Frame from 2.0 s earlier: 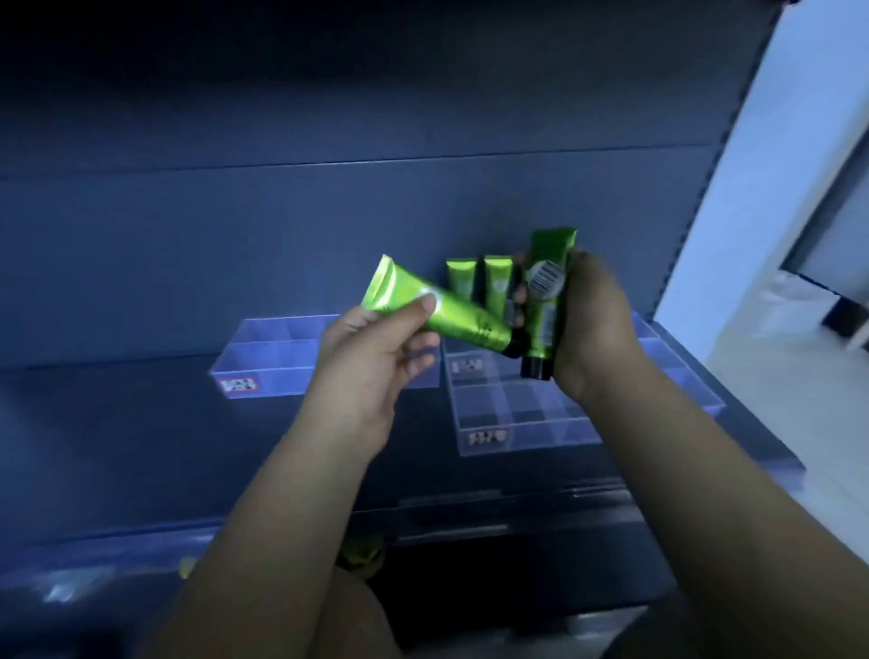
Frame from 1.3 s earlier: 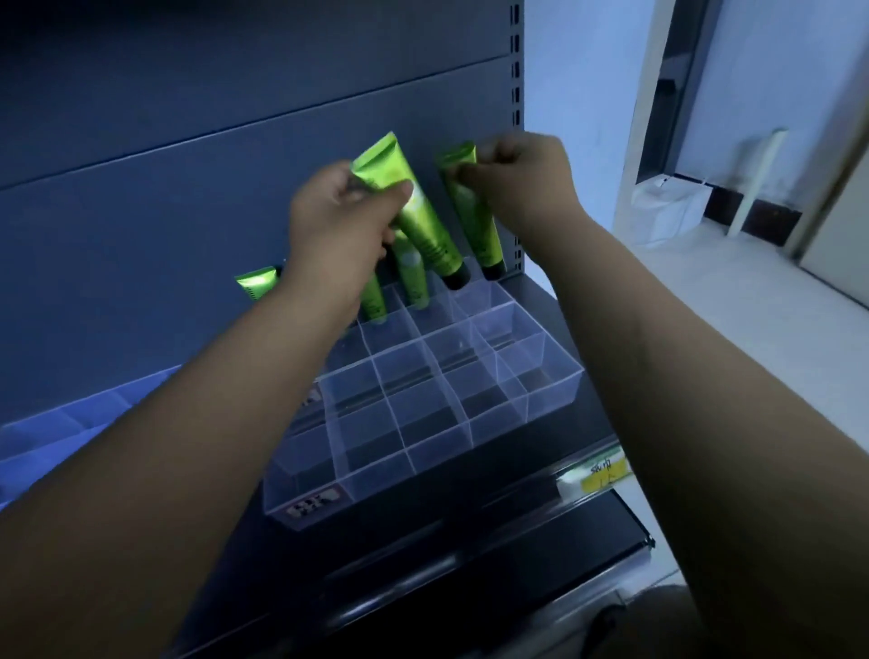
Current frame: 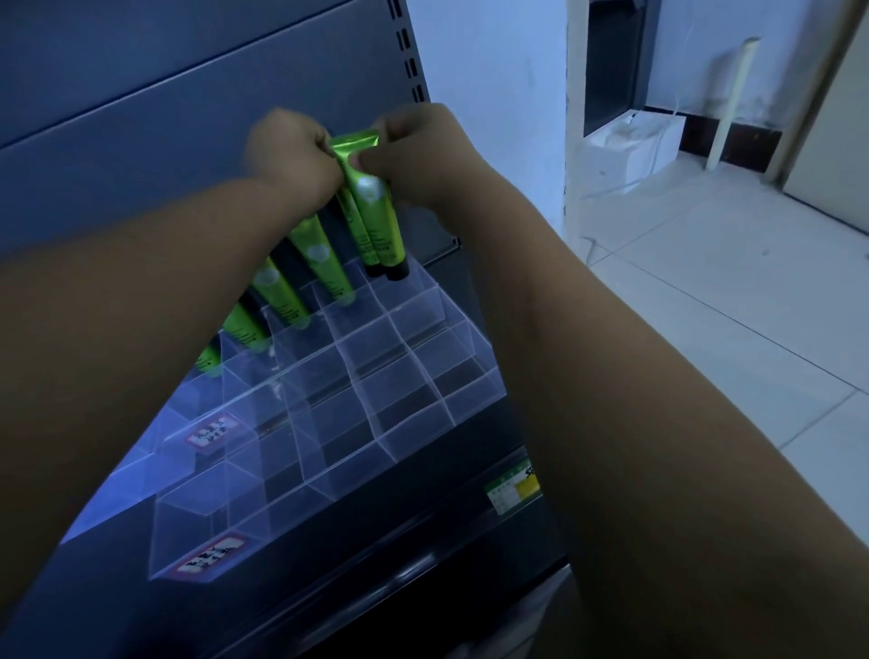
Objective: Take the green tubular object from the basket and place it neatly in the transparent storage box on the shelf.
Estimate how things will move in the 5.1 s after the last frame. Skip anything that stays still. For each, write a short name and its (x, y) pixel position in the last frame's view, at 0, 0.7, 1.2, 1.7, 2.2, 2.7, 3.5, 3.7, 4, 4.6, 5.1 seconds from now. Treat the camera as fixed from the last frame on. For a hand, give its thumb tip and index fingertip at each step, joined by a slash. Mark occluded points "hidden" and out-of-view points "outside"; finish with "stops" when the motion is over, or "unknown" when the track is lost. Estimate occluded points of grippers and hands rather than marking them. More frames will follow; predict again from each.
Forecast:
green tube with black cap: (373, 205) (375, 242) (381, 256) (379, 257) (380, 259) (375, 261) outside stops
left hand: (323, 165)/(330, 168) (326, 180)/(349, 176) (346, 198)/(355, 202) (358, 217)/(357, 202) (363, 218)/(361, 205) (343, 201)/(341, 206) outside unknown
right hand: (362, 166)/(382, 169) (370, 208)/(380, 211) (381, 209)/(370, 218) (386, 208)/(376, 217) (391, 211)/(373, 211) (386, 199)/(373, 187) outside unknown

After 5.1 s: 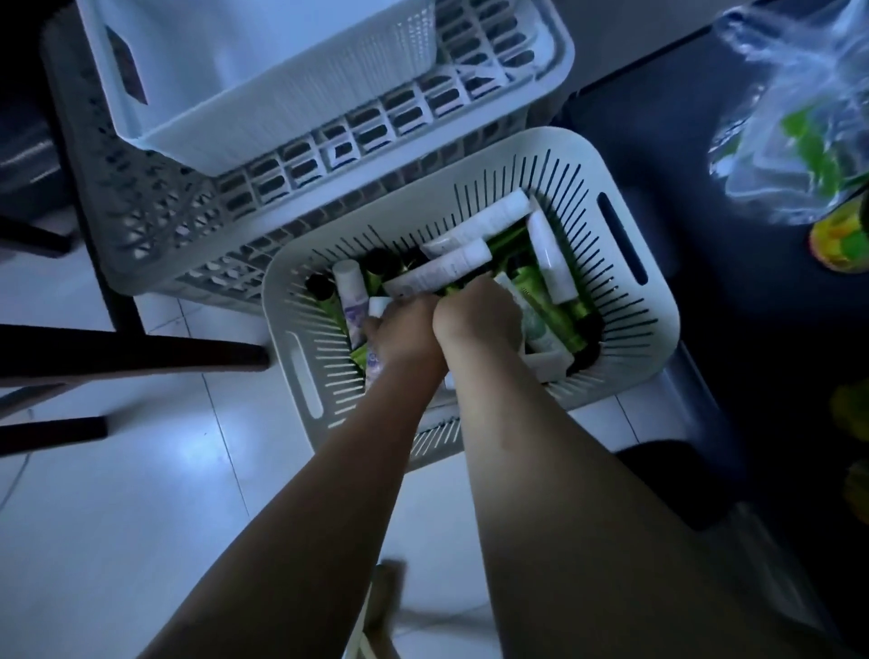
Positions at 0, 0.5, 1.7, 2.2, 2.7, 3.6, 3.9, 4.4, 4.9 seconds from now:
left hand: (447, 319)/(442, 330) (405, 292)/(400, 291) unknown
right hand: (459, 296)/(468, 295) (493, 270)/(513, 264) unknown

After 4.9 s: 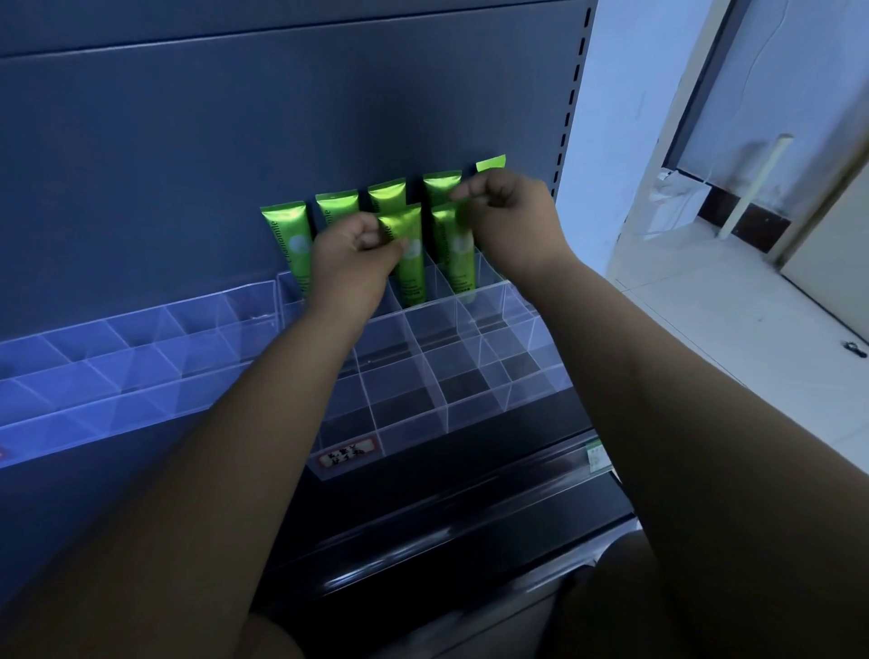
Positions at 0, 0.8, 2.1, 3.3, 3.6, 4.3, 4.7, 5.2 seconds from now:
right hand: (482, 214)/(456, 200) (479, 201)/(452, 195) (468, 195)/(453, 178) unknown

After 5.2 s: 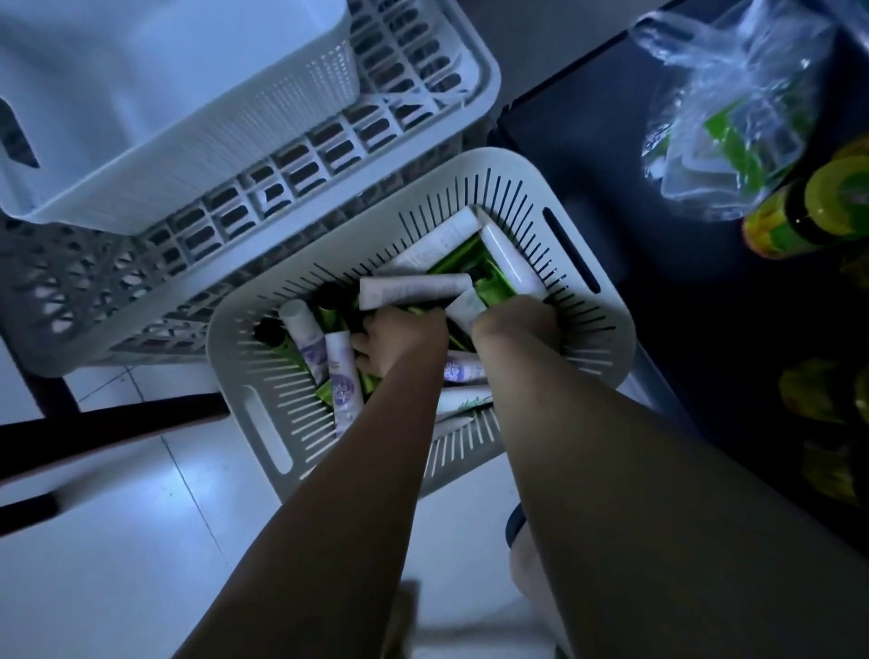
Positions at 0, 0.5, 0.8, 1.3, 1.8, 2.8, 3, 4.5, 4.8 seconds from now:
green tube with black cap: (428, 324) (423, 309) (351, 310) (184, 448) hidden hidden hidden hidden hidden
green tube with black cap: (501, 297) (502, 293) (462, 259) (629, 262) hidden hidden hidden hidden hidden
left hand: (431, 310)/(390, 318) (418, 299)/(385, 291) (324, 294)/(322, 291) unknown

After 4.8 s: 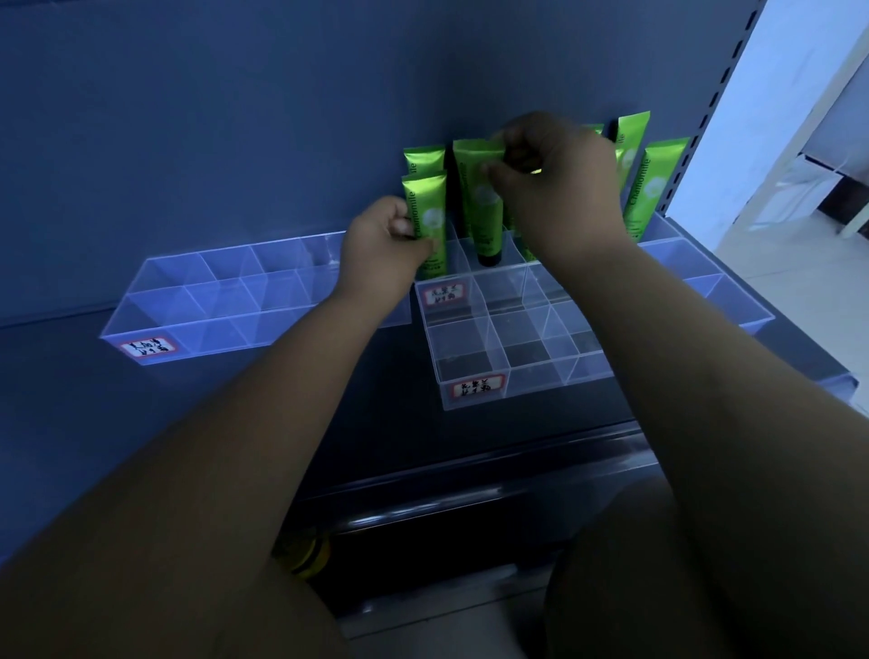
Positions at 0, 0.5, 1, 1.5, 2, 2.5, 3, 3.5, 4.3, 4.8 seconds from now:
green tube with black cap: (428, 226) (434, 224) (436, 225) (435, 224) (433, 226) (459, 210) stops
green tube with black cap: (482, 201) (482, 221) (489, 219) (494, 217) (495, 216) stops
left hand: (434, 245)/(419, 230) (431, 248)/(416, 236) (431, 249)/(413, 239) (429, 251)/(416, 241) (436, 236)/(416, 211) (329, 234)/(294, 217) outside outside outside outside
right hand: (497, 166)/(495, 148) (496, 193)/(490, 172) (516, 184)/(491, 149) (513, 184)/(500, 157) (501, 177)/(498, 153) (340, 241)/(379, 206) outside outside outside outside

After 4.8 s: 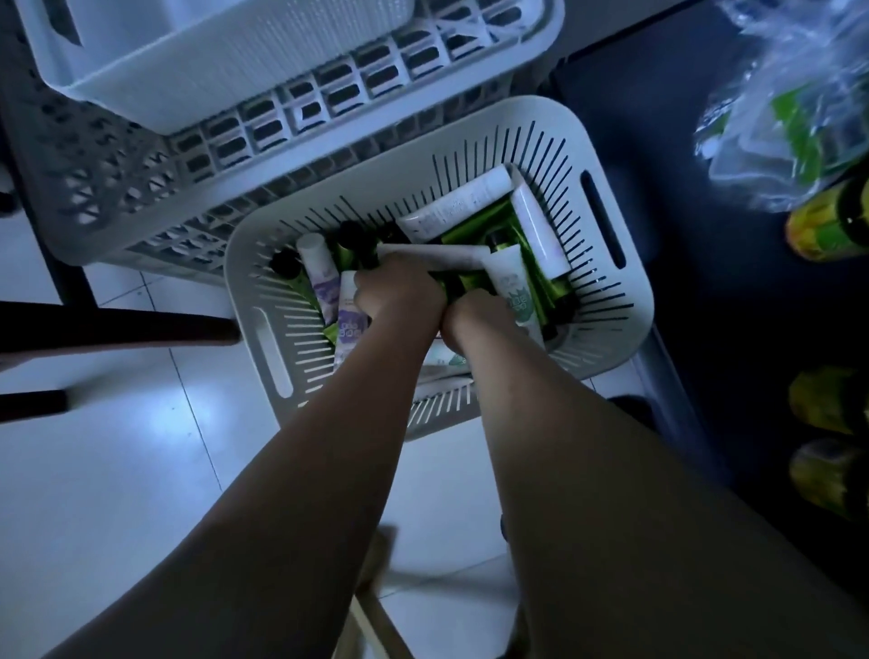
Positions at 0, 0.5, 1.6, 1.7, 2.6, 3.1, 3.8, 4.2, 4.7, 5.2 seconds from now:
green tube with black cap: hidden (403, 263) (399, 235) (430, 256) hidden hidden hidden hidden hidden hidden
green tube with black cap: hidden (443, 287) (645, 156) (775, 139) hidden hidden hidden hidden hidden hidden
left hand: (425, 284)/(397, 278) (414, 287)/(409, 289) (360, 159)/(444, 177) (396, 159)/(498, 177) unknown
right hand: (454, 319)/(464, 321) (435, 286)/(459, 292) (679, 112)/(674, 130) (851, 81)/(841, 85) unknown

